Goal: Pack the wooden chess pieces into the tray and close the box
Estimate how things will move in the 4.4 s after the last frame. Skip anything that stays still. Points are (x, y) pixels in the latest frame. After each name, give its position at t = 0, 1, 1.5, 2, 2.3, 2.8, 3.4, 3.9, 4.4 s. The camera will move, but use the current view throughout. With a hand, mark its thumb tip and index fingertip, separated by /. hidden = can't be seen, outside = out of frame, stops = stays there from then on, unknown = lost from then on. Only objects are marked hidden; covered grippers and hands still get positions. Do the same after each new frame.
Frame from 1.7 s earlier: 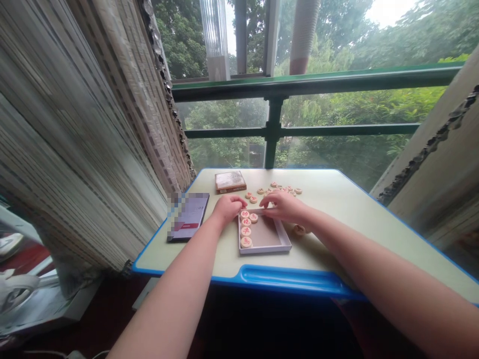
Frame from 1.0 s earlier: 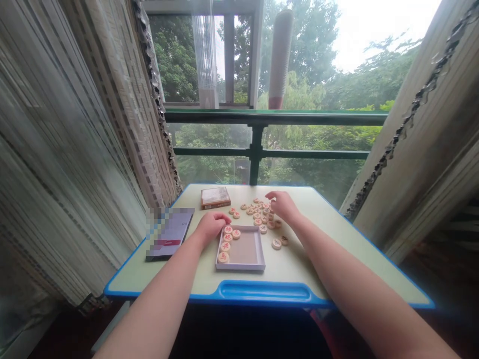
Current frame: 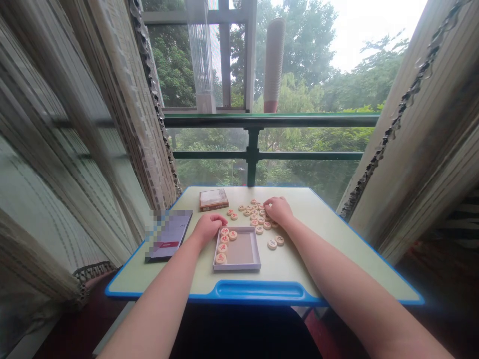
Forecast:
round wooden chess piece: (266, 206) (255, 199) (234, 229) (232, 231) stops
left hand: (220, 227)/(227, 224) (218, 225)/(226, 222) (217, 224)/(225, 221) (217, 223)/(224, 221) (217, 223)/(225, 221) (220, 227)/(228, 222) (219, 225)/(227, 221) (221, 219)/(225, 220) (221, 216)/(225, 218)
right hand: (268, 205)/(264, 206) (255, 199)/(255, 195) (233, 228)/(233, 228) (236, 233)/(230, 230) (233, 236)/(232, 232) (233, 236)/(232, 232) (232, 238)/(232, 232) (243, 215)/(240, 217) (255, 201)/(253, 200)

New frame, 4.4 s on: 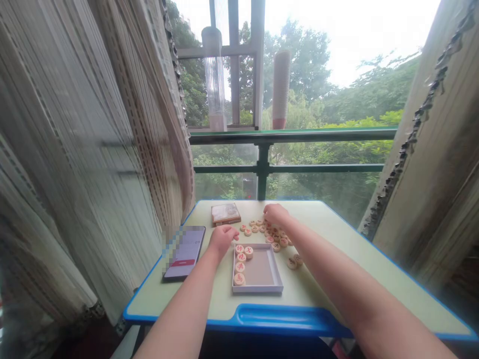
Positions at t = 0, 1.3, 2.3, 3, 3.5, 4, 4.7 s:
round wooden chess piece: (266, 216) (257, 265) (250, 265) stops
right hand: (268, 216)/(265, 214) (264, 269)/(263, 265) (252, 269)/(254, 267) (254, 267)/(251, 267) (253, 266)/(251, 264) (253, 263)/(250, 261) (252, 250)/(250, 251)

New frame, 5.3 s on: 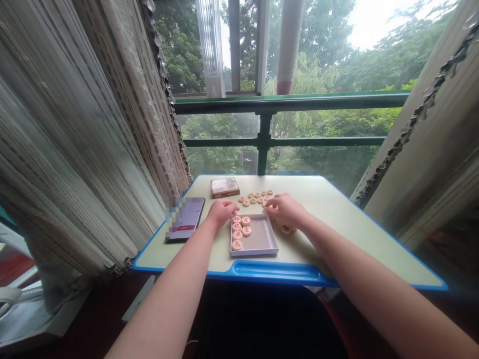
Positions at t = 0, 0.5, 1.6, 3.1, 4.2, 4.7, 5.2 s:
round wooden chess piece: (265, 208) (265, 209) (259, 221) (246, 228) stops
right hand: (266, 207)/(266, 209) (263, 210)/(265, 209) (262, 214)/(253, 212) (248, 232)/(248, 228) (246, 235)/(247, 230) (245, 234)/(248, 229) (281, 209)/(279, 210)

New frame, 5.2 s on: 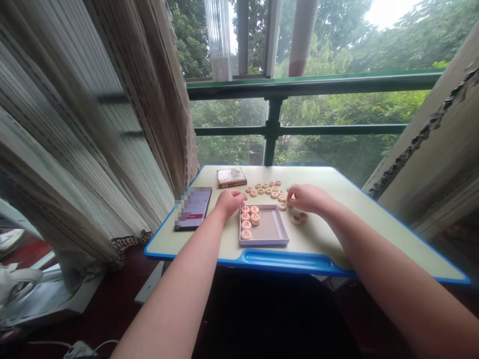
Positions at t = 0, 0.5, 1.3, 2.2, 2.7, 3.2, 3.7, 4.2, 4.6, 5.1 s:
round wooden chess piece: (290, 201) (290, 203) (266, 227) (259, 229) stops
left hand: (245, 197)/(247, 200) (245, 196)/(247, 200) (245, 197)/(247, 199) (245, 197)/(247, 200) (245, 196)/(247, 200) (245, 196)/(247, 200) (247, 197)/(249, 201) (244, 192)/(244, 196) (245, 180)/(247, 177) (247, 190)/(253, 188)
right hand: (292, 200)/(289, 201) (290, 203)/(289, 201) (267, 229)/(271, 227) (263, 231)/(265, 228) (262, 228)/(262, 228) (265, 205)/(258, 204) (284, 185)/(276, 185) (279, 186)/(275, 183) (279, 190)/(277, 195) (278, 190)/(276, 194)

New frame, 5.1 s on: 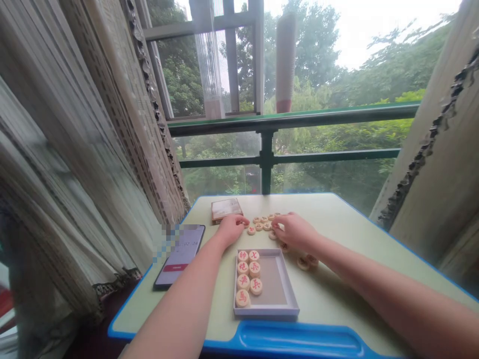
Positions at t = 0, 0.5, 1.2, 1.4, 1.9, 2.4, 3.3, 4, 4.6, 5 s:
round wooden chess piece: hidden hidden hidden hidden (274, 226) (271, 258) (268, 263) (266, 267) (257, 279) (257, 279)
left hand: (242, 226)/(249, 223) (244, 225)/(248, 224) (250, 232)/(251, 224) (248, 231)/(252, 224) (249, 228)/(251, 220) (251, 241)/(252, 243) (252, 249)/(253, 249) stops
right hand: (277, 226)/(275, 230) (278, 223)/(282, 231) (277, 230)/(275, 231) (276, 227)/(275, 227) (274, 226)/(275, 223) (271, 257)/(272, 258) (270, 263)/(270, 261) (267, 273)/(267, 268) (260, 287)/(263, 279) (260, 286)/(265, 278)

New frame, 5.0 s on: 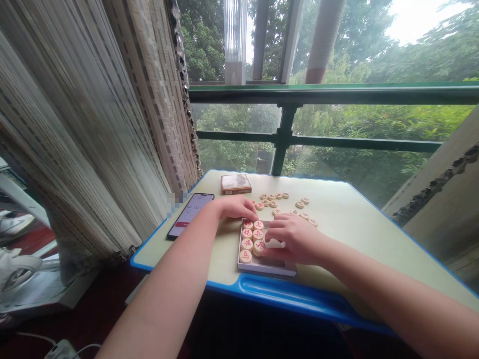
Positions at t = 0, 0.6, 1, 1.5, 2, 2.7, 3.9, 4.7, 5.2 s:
shallow white box tray: (266, 249) (266, 249) (266, 249) (267, 248) (271, 232) stops
round wooden chess piece: (260, 245) (258, 245) (263, 231) stops
round wooden chess piece: hidden hidden hidden (253, 205) (251, 202) (271, 202) (271, 211) (272, 220) (274, 222)
left hand: (258, 220)/(258, 221) (258, 220)/(258, 220) (258, 220)/(257, 220) (255, 206)/(258, 206) (254, 204)/(253, 201) (271, 208)/(270, 200) (270, 195)/(269, 197) (266, 199)/(259, 202) (266, 199)/(258, 203)
right hand: (263, 250)/(268, 245) (263, 250)/(269, 251) (265, 251)/(273, 251) (278, 224)/(277, 226) (281, 213)/(282, 217) (275, 209)/(274, 201) (275, 216)/(275, 211) (272, 223)/(273, 219) (276, 223)/(279, 220)

